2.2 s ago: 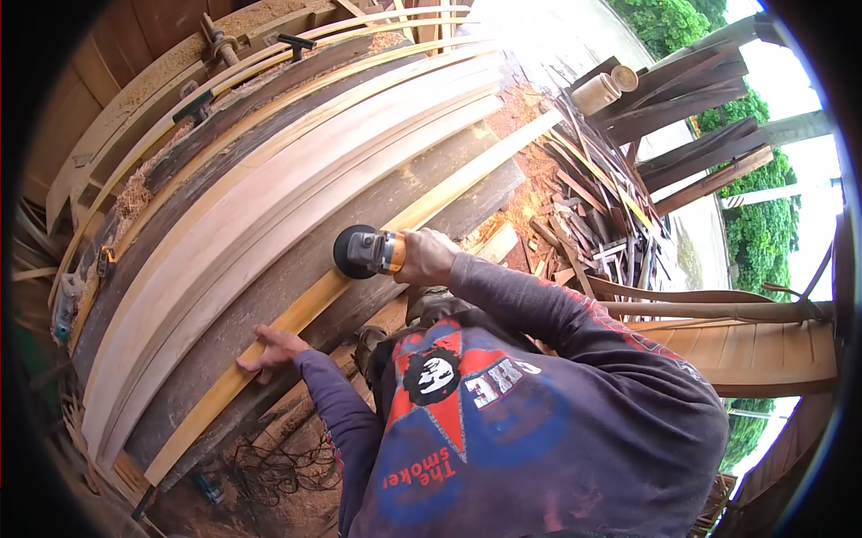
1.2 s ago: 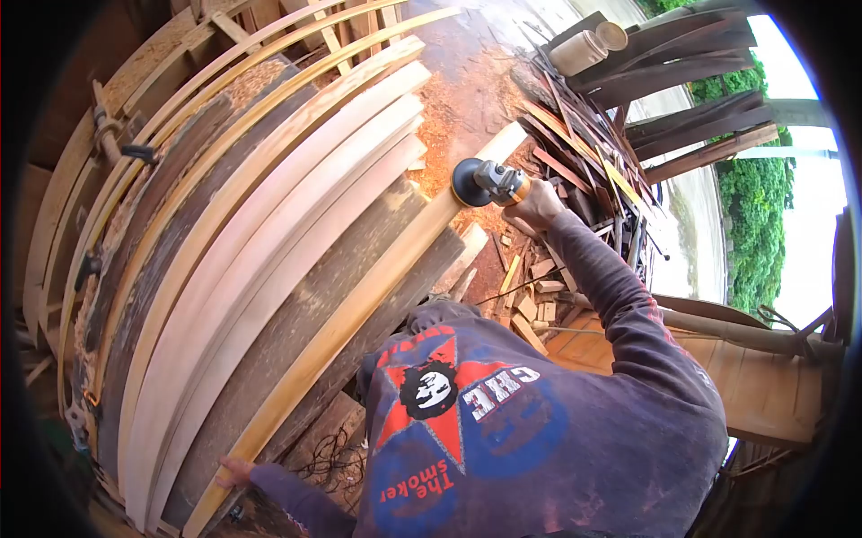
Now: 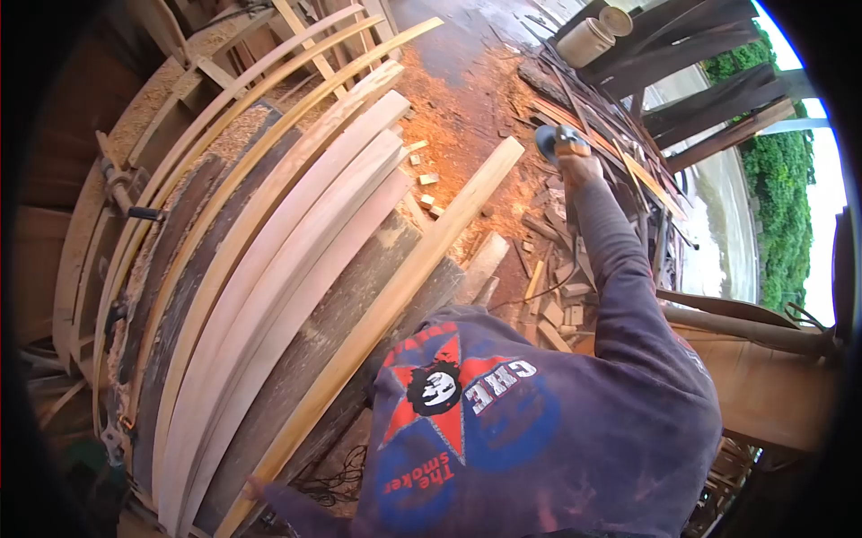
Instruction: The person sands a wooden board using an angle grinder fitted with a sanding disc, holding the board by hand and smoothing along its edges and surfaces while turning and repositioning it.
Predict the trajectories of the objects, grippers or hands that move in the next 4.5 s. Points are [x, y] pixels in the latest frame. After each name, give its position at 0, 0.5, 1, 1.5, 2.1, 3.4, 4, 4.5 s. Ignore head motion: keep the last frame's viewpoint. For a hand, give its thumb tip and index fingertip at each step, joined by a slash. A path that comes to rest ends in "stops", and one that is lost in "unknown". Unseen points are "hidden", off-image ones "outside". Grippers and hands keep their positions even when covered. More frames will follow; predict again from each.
orange and black angle grinder with sanding disc: [571, 149] [536, 198] [434, 347] [304, 490] outside [265, 535] [327, 492] [262, 507]
long narrow yellowish wooden board: [391, 303] [261, 427] stops
left hand: [237, 473]/[240, 492] [294, 502]/[297, 511] [395, 441]/[380, 426] [344, 494]/[325, 480] outside/[262, 536] outside/[286, 527] [347, 513]/[344, 492] outside/[308, 527]
right hand: [558, 167]/[565, 165] [523, 202]/[523, 201] [417, 364]/[421, 351] [303, 507]/[304, 491] outside outside [310, 501]/[316, 494] [273, 518]/[273, 509]

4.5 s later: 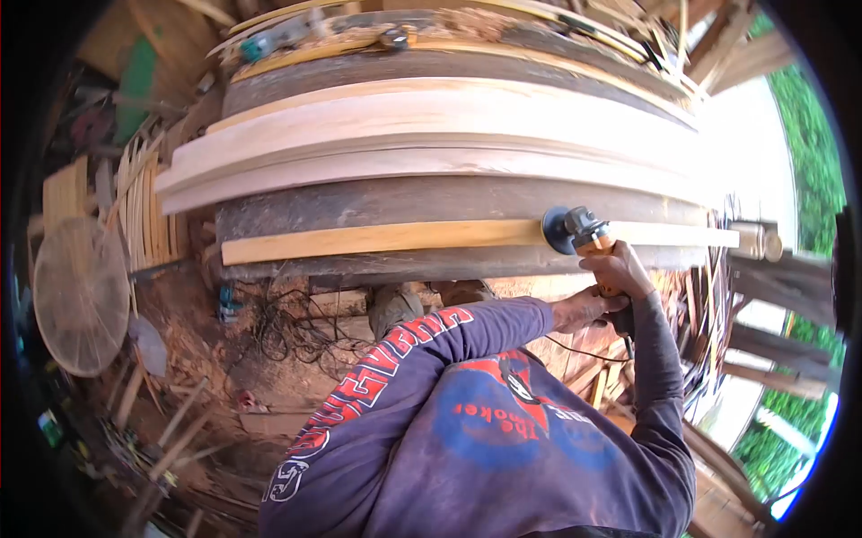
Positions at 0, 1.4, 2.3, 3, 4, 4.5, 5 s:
orange and black angle grinder with sanding disc: [594, 245] [502, 210] [659, 240] [725, 244] [737, 288] [736, 276] [730, 257]
long narrow yellowish wooden board: [465, 233] [465, 233] [518, 235] [544, 263] [570, 236] [568, 216] [552, 215]
left hand: [628, 303]/[626, 301] [457, 316]/[452, 309] [542, 245]/[550, 220] [453, 268]/[458, 234] [575, 233]/[578, 214] [584, 228]/[591, 208] [587, 241]/[591, 210]
right hand: [586, 266]/[586, 260] [478, 235]/[482, 227] [652, 257]/[648, 245] [719, 253]/[719, 251] [728, 293]/[730, 295] [730, 275]/[727, 276] [725, 254]/[722, 255]

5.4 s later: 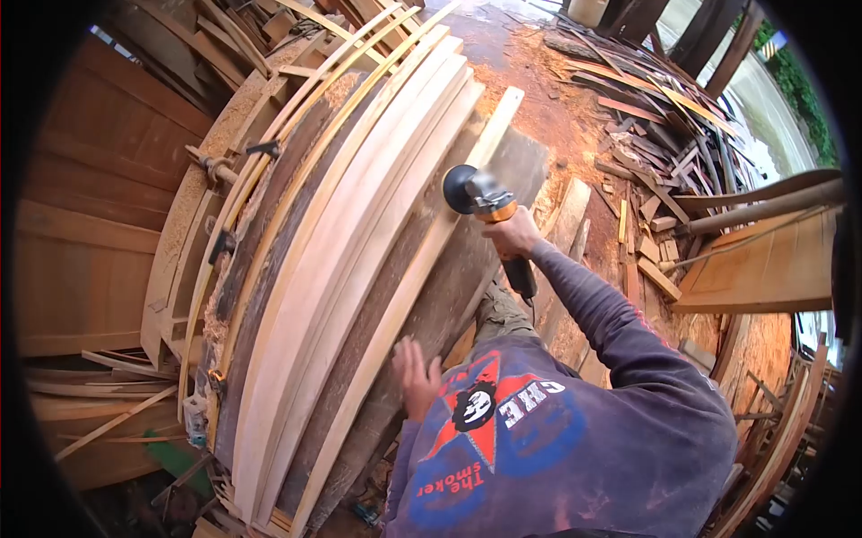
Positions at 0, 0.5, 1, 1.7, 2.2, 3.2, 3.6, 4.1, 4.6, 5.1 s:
orange and black angle grinder with sanding disc: [496, 211] [415, 383] [376, 457] [329, 529] outside [310, 531] [340, 498] [434, 404] [554, 382] [555, 421]
long narrow yellowish wooden board: [411, 284] [411, 284] [411, 284] [411, 284] [411, 284] [411, 284] [411, 284] [411, 284] [380, 353] [385, 349]
left hand: [436, 362]/[410, 342] [444, 419]/[407, 396] [410, 458]/[389, 448] [343, 526]/[337, 517] outside [330, 530]/[325, 517] [371, 502]/[363, 485] [445, 459]/[434, 437] [353, 432]/[333, 423] [353, 434]/[332, 410]
right hand: [484, 228]/[492, 225] [403, 399]/[408, 391] [369, 476]/[369, 456] outside/[323, 527] outside outside/[310, 530] [343, 509]/[343, 494] [428, 413]/[433, 394] [535, 391]/[540, 384] [540, 424]/[544, 418]

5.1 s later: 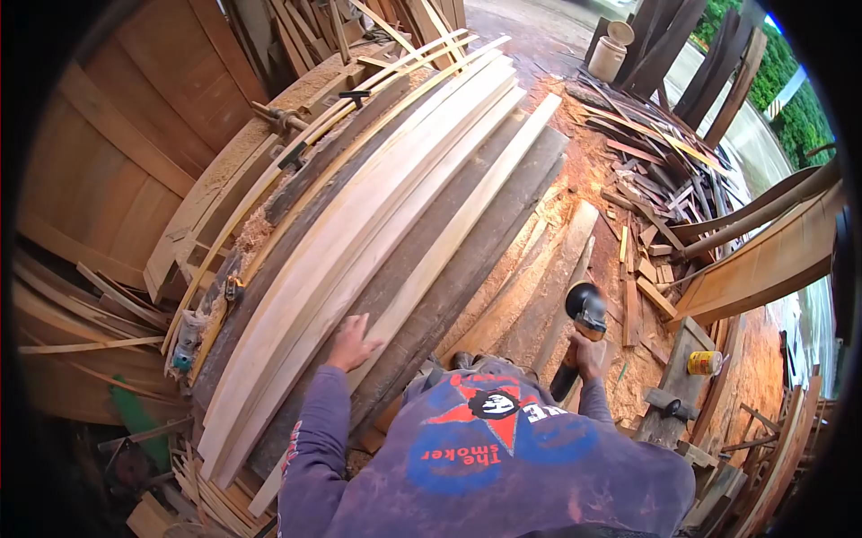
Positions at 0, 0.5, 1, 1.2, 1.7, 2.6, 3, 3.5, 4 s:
orange and black angle grinder with sanding disc: [587, 334] [489, 305] [532, 209] [550, 155] [569, 90] [559, 102] [487, 162] [319, 363] [258, 453]
long narrow yellowish wooden board: [428, 266] [421, 289] [457, 245] [471, 230] [470, 228] [438, 260] [347, 382] stops
left hand: [382, 345]/[364, 316] [395, 342]/[381, 320] [392, 343]/[380, 319] [391, 340]/[378, 317] [394, 347]/[377, 323] [452, 244]/[439, 239] [382, 431]/[376, 435] [469, 489]/[474, 489] [523, 443]/[530, 438]
right hand: [574, 336]/[576, 334] [481, 317]/[485, 295] [526, 221]/[527, 210] [548, 166]/[548, 161] [566, 99]/[571, 100] [569, 109]/[566, 111] [497, 172]/[496, 172] [333, 370]/[334, 371] [268, 462]/[271, 456]

